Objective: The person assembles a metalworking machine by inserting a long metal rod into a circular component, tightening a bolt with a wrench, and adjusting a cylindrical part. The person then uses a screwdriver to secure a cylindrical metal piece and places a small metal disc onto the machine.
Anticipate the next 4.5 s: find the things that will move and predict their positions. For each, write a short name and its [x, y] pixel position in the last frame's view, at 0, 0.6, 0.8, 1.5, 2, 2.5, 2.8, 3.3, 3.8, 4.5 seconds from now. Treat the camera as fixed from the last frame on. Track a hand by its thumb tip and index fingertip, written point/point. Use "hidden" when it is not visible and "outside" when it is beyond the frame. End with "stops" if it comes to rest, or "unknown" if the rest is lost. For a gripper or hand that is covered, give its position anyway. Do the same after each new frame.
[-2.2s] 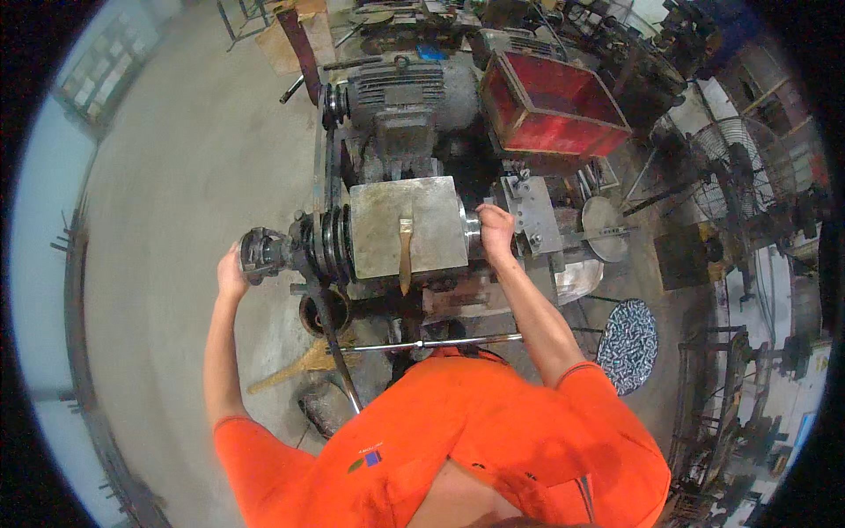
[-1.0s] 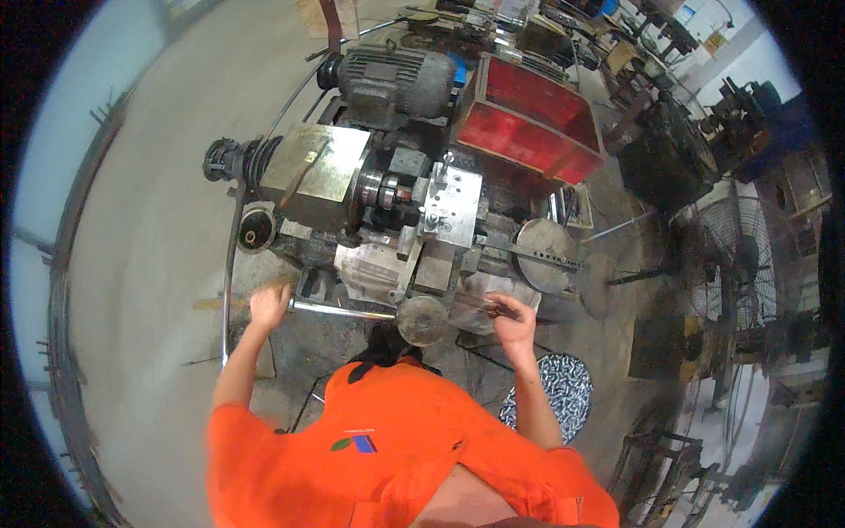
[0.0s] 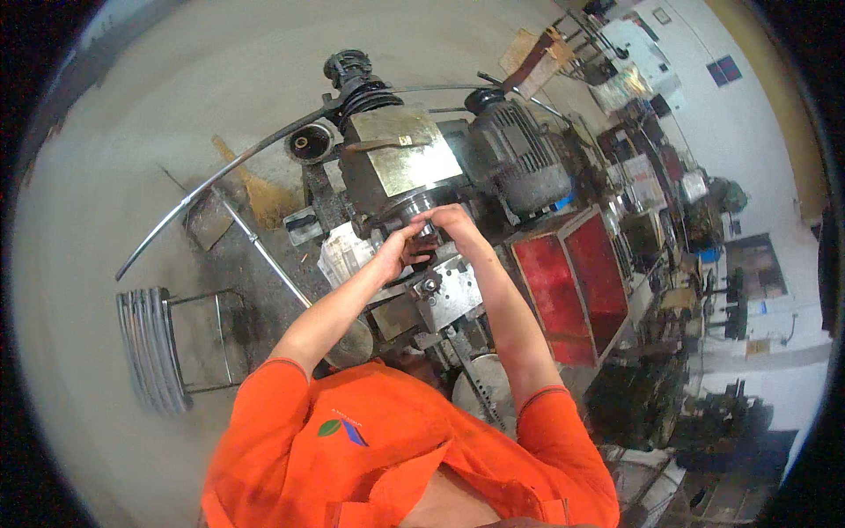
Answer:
short steel collet sleeve: [425, 230] [425, 229] [424, 230] [425, 233] [424, 236] [428, 235] [428, 236] [434, 233] [447, 244] [380, 272]
left hand: [417, 224]/[427, 228] [423, 225]/[430, 229] [422, 228]/[428, 233] [425, 230]/[430, 236] [426, 237]/[431, 243] [437, 247]/[438, 256] [438, 247]/[437, 263] [446, 247]/[441, 258] [427, 239]/[426, 257] [277, 281]/[280, 261]
right hand: [434, 223]/[416, 220] [435, 230]/[417, 224] [435, 235]/[416, 229] [434, 237]/[419, 230] [427, 239]/[419, 236] [425, 256]/[421, 251] [427, 251]/[422, 245] [437, 243]/[433, 244] [454, 244]/[441, 242] [423, 258]/[396, 244]

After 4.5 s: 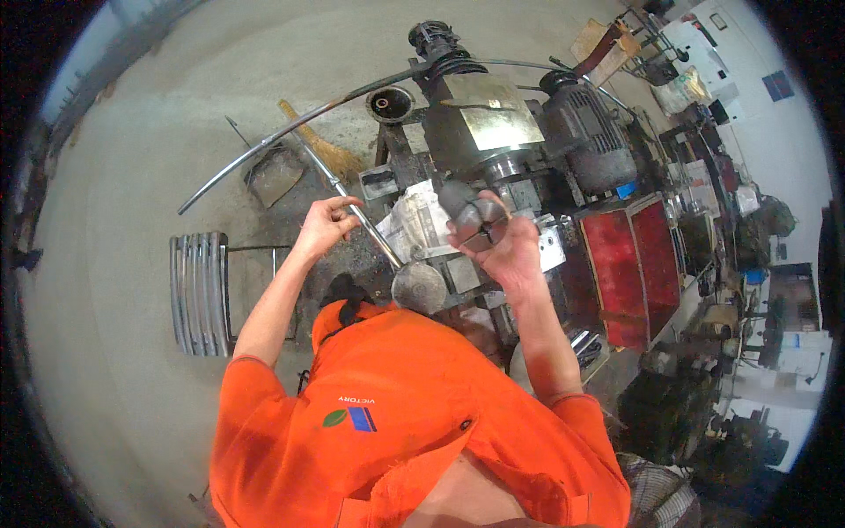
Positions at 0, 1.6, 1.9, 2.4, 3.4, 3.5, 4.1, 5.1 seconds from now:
short steel collet sleeve: [471, 215] [360, 217] [385, 191] [374, 195] [419, 188] [427, 187] [389, 191] [347, 225]
yellow-handled metal file: hidden hidden hidden [624, 336] [649, 356] [638, 345] [434, 259] [411, 258]
left hand: [357, 224]/[361, 206] [355, 204]/[367, 228] [384, 187]/[391, 210] [383, 191]/[374, 197] [430, 215]/[417, 207] [431, 218]/[420, 206] [373, 200]/[390, 172] [326, 227]/[348, 198]
right hand: [511, 208]/[484, 195] [338, 244]/[360, 220] [479, 330]/[496, 298] [614, 353]/[621, 356] [634, 372]/[644, 360] [634, 369]/[641, 350] [467, 302]/[481, 302] [446, 297]/[459, 292]

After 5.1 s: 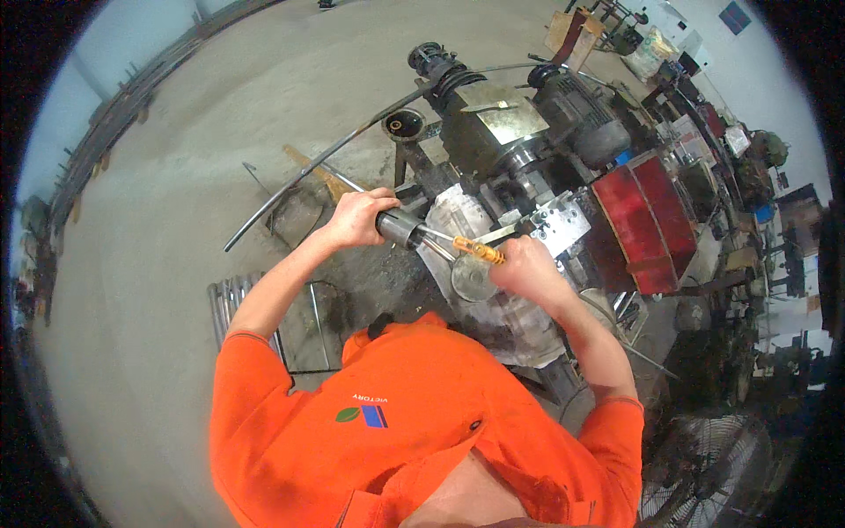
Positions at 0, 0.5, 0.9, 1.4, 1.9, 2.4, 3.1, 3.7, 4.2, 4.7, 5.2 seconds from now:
short steel collet sleeve: [399, 228] [396, 233] [393, 235] [378, 209] [393, 209] [399, 242] [384, 250] [407, 263] [425, 254] [453, 238] [504, 275]
yellow-handled metal file: [465, 244] [463, 251] [465, 250] [464, 262] [479, 263] [473, 268] [566, 366] [480, 295] [488, 301] [508, 297] [722, 399]
left hand: [380, 234]/[396, 204] [378, 242]/[390, 210] [374, 247]/[384, 214] [370, 206]/[395, 215] [400, 219]/[402, 214] [383, 250]/[396, 217] [367, 259]/[383, 226] [389, 268]/[407, 240] [404, 260]/[427, 233] [427, 251]/[450, 229] [472, 287]/[496, 264]
right hand: [503, 270]/[512, 266] [498, 276]/[505, 271] [503, 274]/[509, 270] [498, 286]/[504, 282] [515, 287]/[519, 281] [508, 293]/[517, 289] [600, 360]/[595, 351] [515, 318]/[523, 314] [526, 321]/[535, 317] [537, 335]/[545, 333] [709, 393]/[725, 378]

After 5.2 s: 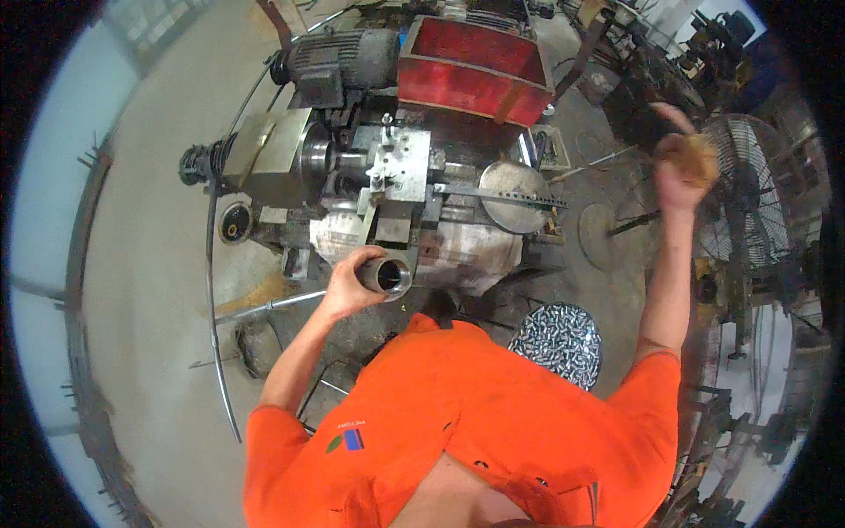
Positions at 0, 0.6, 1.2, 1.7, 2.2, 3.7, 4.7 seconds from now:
short steel collet sleeve: [383, 275] [522, 166] stops
yellow-handled metal file: [689, 156] [685, 275] [658, 220] [578, 153] [448, 135] [432, 126] [404, 145]
long steel tube with round flange: [191, 165] [191, 165] [191, 165] [191, 165] [191, 165] [192, 176] [111, 287]
left hand: [387, 290]/[384, 255] [516, 192]/[511, 172] [506, 183]/[498, 166] [256, 223]/[260, 213] [195, 232]/[192, 218] [173, 170]/[176, 175] [116, 284]/[106, 282]
right hand: [670, 163]/[672, 136] [674, 256]/[680, 235] [651, 208]/[653, 188] [584, 162]/[574, 128] [486, 145]/[481, 131] [442, 139]/[435, 120] [421, 147]/[427, 144]

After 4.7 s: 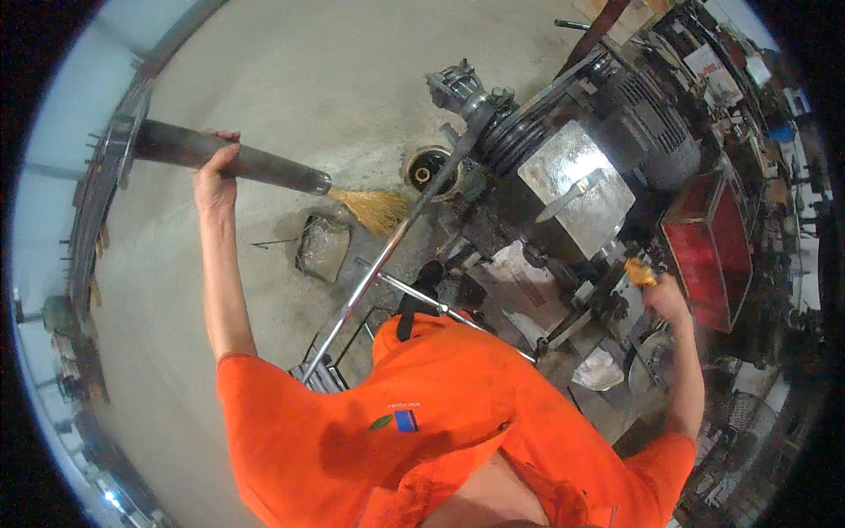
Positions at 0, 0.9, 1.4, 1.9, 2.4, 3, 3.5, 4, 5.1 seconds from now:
yellow-handled metal file: [638, 271] [626, 266] [652, 252] [589, 311] [588, 342] [587, 346] [594, 333] [651, 313] [675, 345]
long steel tube with round flange: [224, 157] [215, 214] [227, 218] [289, 240] [367, 227] [383, 241] [374, 225] [304, 103] [388, 57]
left hand: [232, 145]/[215, 131] [142, 223]/[133, 208] [151, 222]/[144, 204] [210, 224]/[210, 212] [308, 188]/[309, 178] [312, 196]/[319, 185] [313, 186]/[318, 180] [266, 83]/[268, 83] [373, 26]/[373, 29]
right hand: [647, 290]/[652, 291] [644, 293]/[643, 299] [668, 284]/[671, 278] [626, 346]/[631, 336] [626, 370]/[629, 361] [625, 371]/[624, 360] [629, 363]/[630, 350] [660, 347]/[660, 322] [671, 366]/[678, 335]

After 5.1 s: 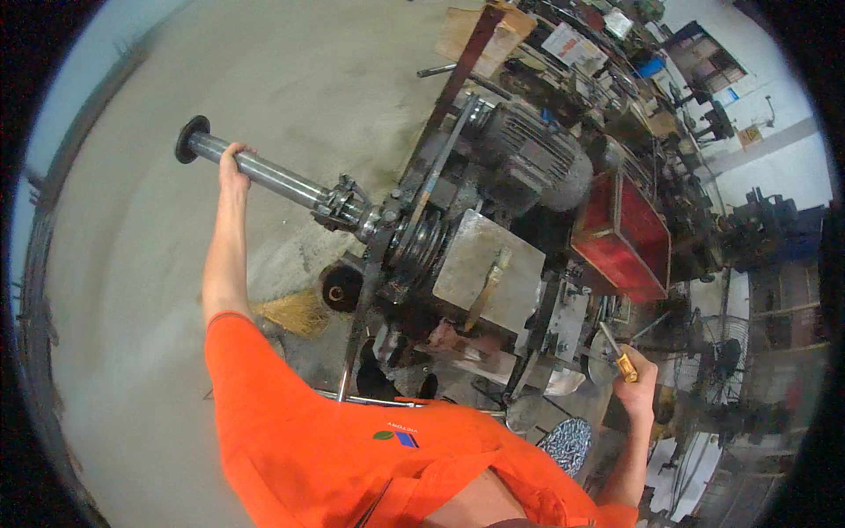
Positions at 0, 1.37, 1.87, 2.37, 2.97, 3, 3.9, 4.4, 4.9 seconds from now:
yellow-handled metal file: [622, 358] [670, 359] [757, 349] [720, 320] [689, 277] [683, 274] [624, 250] [643, 263] [643, 263]
long steel tube with round flange: [264, 173] [268, 185] [283, 184] [328, 198] stops
left hand: [241, 144]/[241, 147] [190, 179]/[195, 174] [261, 181]/[269, 179] [270, 341]/[262, 335] [277, 405]/[270, 399] [280, 408]/[269, 402] [395, 443]/[373, 435] [552, 379]/[536, 361] [580, 360]/[570, 343]
right hand: [625, 375]/[621, 349] [663, 361]/[668, 335] [738, 355]/[748, 344] [704, 326]/[705, 327] [677, 289]/[678, 288] [672, 286]/[673, 285] [622, 262]/[623, 262] [636, 301]/[634, 294] [620, 371]/[621, 351]

